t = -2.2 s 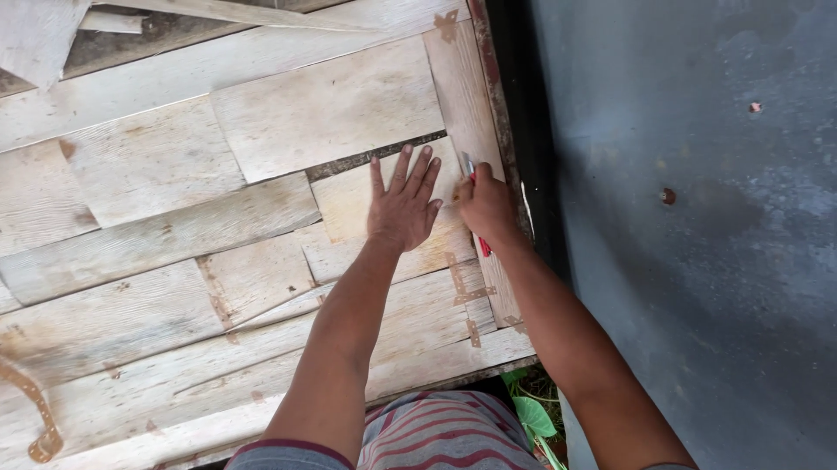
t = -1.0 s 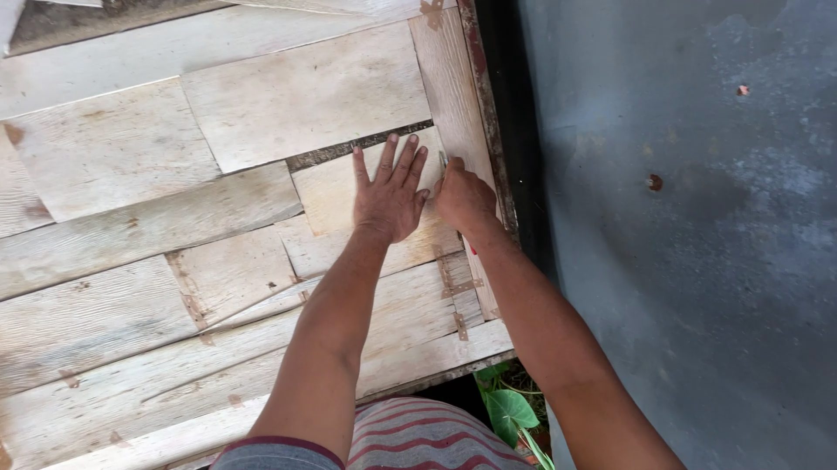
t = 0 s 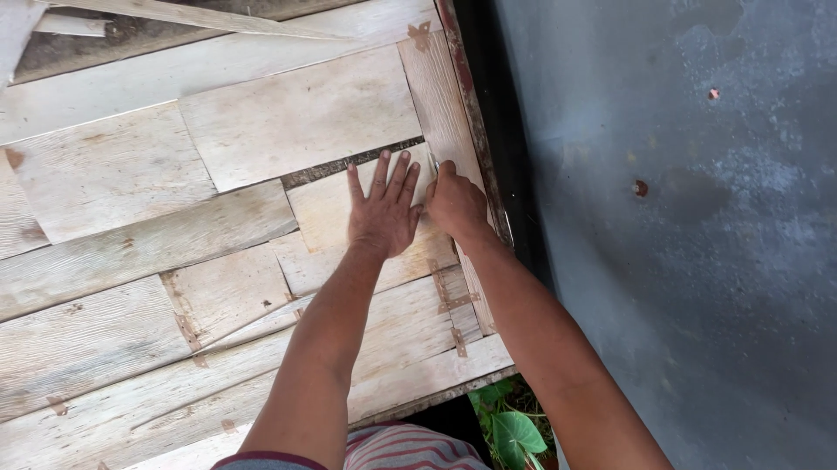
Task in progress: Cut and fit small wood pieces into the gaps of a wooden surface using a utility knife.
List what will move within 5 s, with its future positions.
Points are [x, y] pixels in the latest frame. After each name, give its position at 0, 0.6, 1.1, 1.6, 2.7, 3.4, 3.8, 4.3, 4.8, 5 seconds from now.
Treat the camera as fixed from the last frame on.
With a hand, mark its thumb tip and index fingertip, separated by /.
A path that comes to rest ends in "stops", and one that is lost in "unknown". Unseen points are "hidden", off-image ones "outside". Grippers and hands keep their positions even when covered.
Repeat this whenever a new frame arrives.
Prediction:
red utility knife: [442, 189] [438, 173] [435, 172] [438, 172] [452, 209] [467, 243] [447, 193] [447, 192] [446, 201] [445, 205]
right hand: [436, 181]/[443, 182] [432, 164]/[438, 165] [431, 163]/[438, 163] [430, 165]/[437, 165] [439, 184]/[445, 188] [457, 217]/[462, 220] [436, 162]/[442, 164] [432, 164]/[442, 163] [434, 178]/[441, 177] [437, 193]/[444, 195]

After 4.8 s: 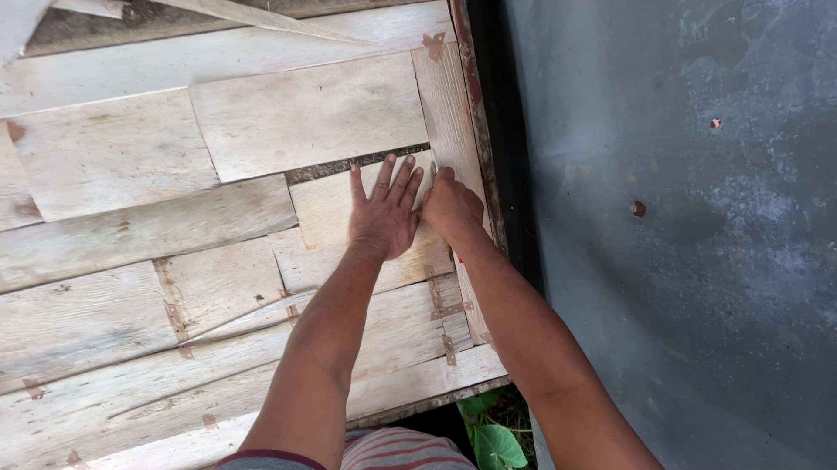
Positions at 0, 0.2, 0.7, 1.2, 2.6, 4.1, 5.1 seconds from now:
red utility knife: [445, 209] [443, 213] [461, 271] [445, 201] [450, 216] [458, 242] [451, 210]
right hand: [434, 186]/[441, 185] [436, 200]/[442, 203] [450, 244]/[455, 243] [435, 173]/[442, 177] [431, 174]/[441, 177] [448, 215]/[456, 216] [434, 166]/[440, 173]

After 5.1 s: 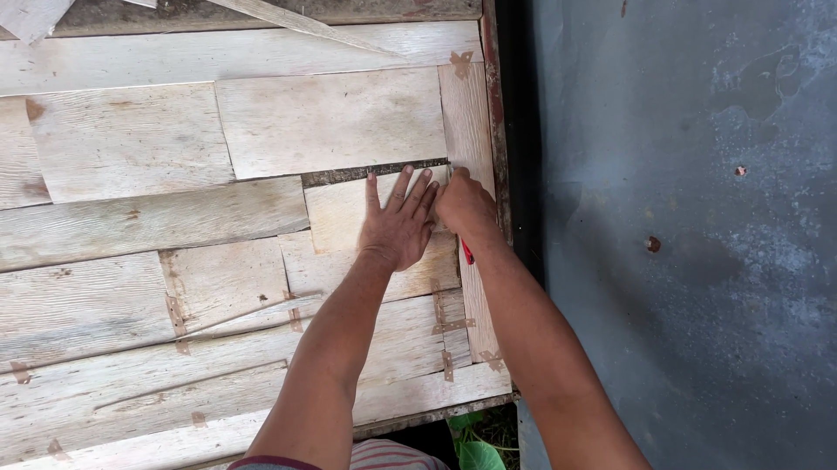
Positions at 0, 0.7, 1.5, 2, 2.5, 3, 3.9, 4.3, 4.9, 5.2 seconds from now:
red utility knife: [462, 225] [464, 251] [457, 200] [459, 198] [458, 202] [458, 221] [509, 193] [440, 215] [363, 293] [347, 322]
pale rectangular veneer piece: [379, 209] [378, 209] [379, 210] [380, 209] [379, 208] [380, 209] [371, 213] [394, 210] [310, 288] [200, 330]
left hand: [433, 224]/[434, 185] [431, 224]/[434, 186] [432, 225]/[432, 185] [434, 223]/[435, 183] [433, 225]/[434, 184] [432, 222]/[434, 183] [425, 195]/[420, 164] [406, 204]/[406, 190] [321, 288]/[327, 272] [300, 302]/[314, 290]
right hand: [449, 180]/[454, 187] [447, 217]/[458, 212] [443, 176]/[455, 181] [457, 188]/[463, 193] [450, 185]/[459, 189] [447, 205]/[456, 205] [502, 163]/[514, 163] [417, 189]/[422, 182] [329, 273]/[335, 273] [314, 299]/[324, 291]

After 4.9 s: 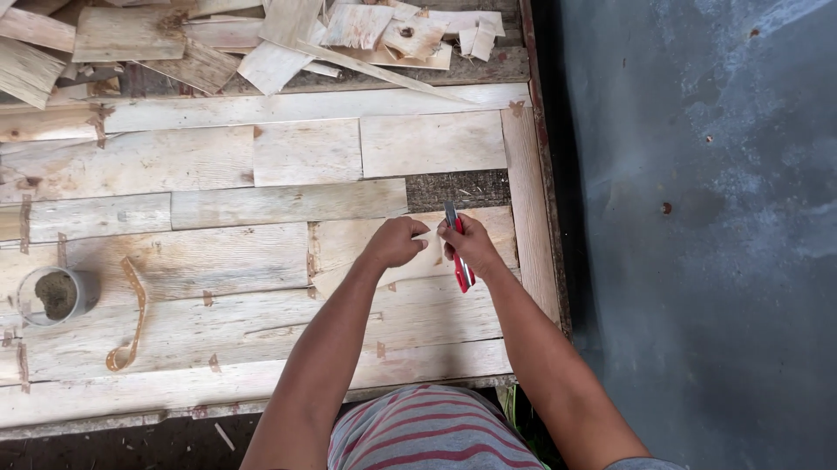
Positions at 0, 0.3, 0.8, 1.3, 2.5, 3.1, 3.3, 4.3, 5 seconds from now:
red utility knife: [459, 245] [447, 265] [443, 283] [429, 273] [425, 265] [428, 264] [428, 263] [432, 258] [477, 280]
pale rectangular veneer piece: [421, 243] [347, 265] [364, 250] [324, 250] [332, 244] [337, 242] [338, 239] [347, 246] [406, 256]
left hand: [428, 244]/[431, 236] [414, 252]/[422, 247] [422, 283]/[418, 293] [397, 238]/[408, 256] [408, 234]/[415, 246] [410, 236]/[418, 249] [412, 234]/[420, 248] [409, 248]/[413, 269] [343, 272]/[343, 263]
right hand: [437, 229]/[440, 230] [427, 244]/[432, 243] [432, 263]/[437, 260] [419, 252]/[418, 255] [423, 262]/[419, 232] [427, 265]/[423, 238] [427, 261]/[425, 244] [416, 259]/[416, 250] [464, 256]/[466, 251]

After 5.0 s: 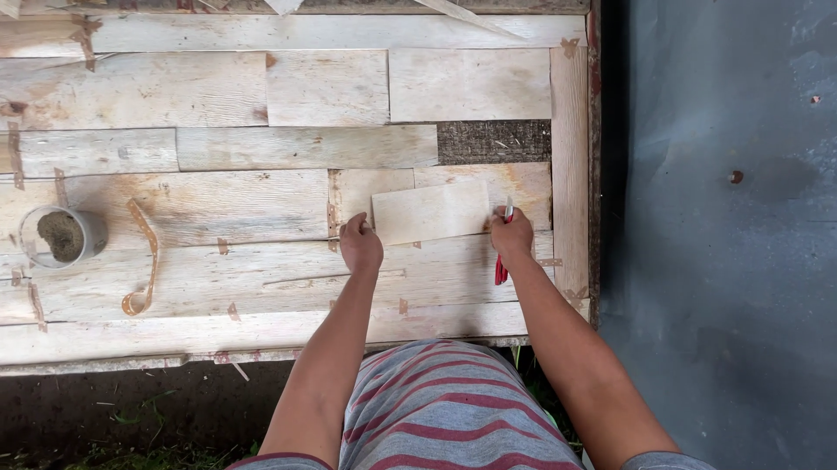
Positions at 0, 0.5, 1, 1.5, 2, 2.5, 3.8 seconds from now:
red utility knife: [505, 242] [505, 240] [547, 195] [556, 179] [560, 183] [562, 176] [564, 175]
pale rectangular veneer piece: [432, 213] [435, 209] [480, 158] [490, 144] [493, 147] stops
left hand: [365, 227]/[364, 217] [378, 221]/[375, 212] [418, 169]/[419, 158] [427, 151]/[428, 141] [434, 155]/[433, 142] [434, 155]/[435, 140] [442, 148]/[445, 124]
right hand: [494, 216]/[496, 211] [493, 217]/[495, 211] [537, 171]/[541, 164] [545, 157]/[548, 152] [551, 156]/[556, 154] stops

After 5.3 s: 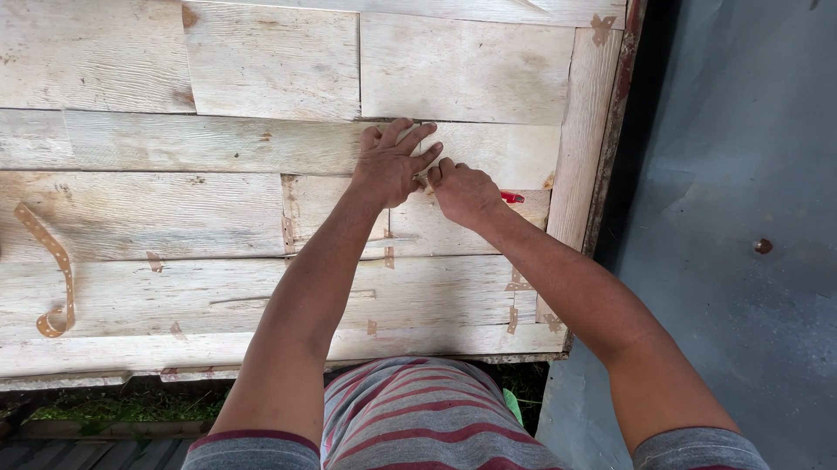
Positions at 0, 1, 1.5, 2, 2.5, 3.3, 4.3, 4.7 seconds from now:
red utility knife: [476, 192] [479, 185] [508, 189] [546, 188] [575, 188] [571, 211] [548, 254] [464, 303]
pale rectangular veneer piece: [490, 157] [489, 156] [486, 156] [489, 160] [488, 160] [490, 159] [488, 209] [363, 275]
left hand: [422, 187]/[438, 150] [419, 188]/[434, 151] [422, 190]/[436, 151] [423, 190]/[435, 152] [421, 190]/[434, 152] [432, 197]/[439, 152] [438, 257]/[430, 204] [370, 272]/[355, 226]
right hand: [447, 188]/[443, 180] [454, 189]/[445, 179] [482, 191]/[475, 180] [515, 190]/[509, 180] [540, 188]/[536, 180] [557, 190]/[557, 195] [543, 223]/[548, 223] [450, 275]/[455, 273]

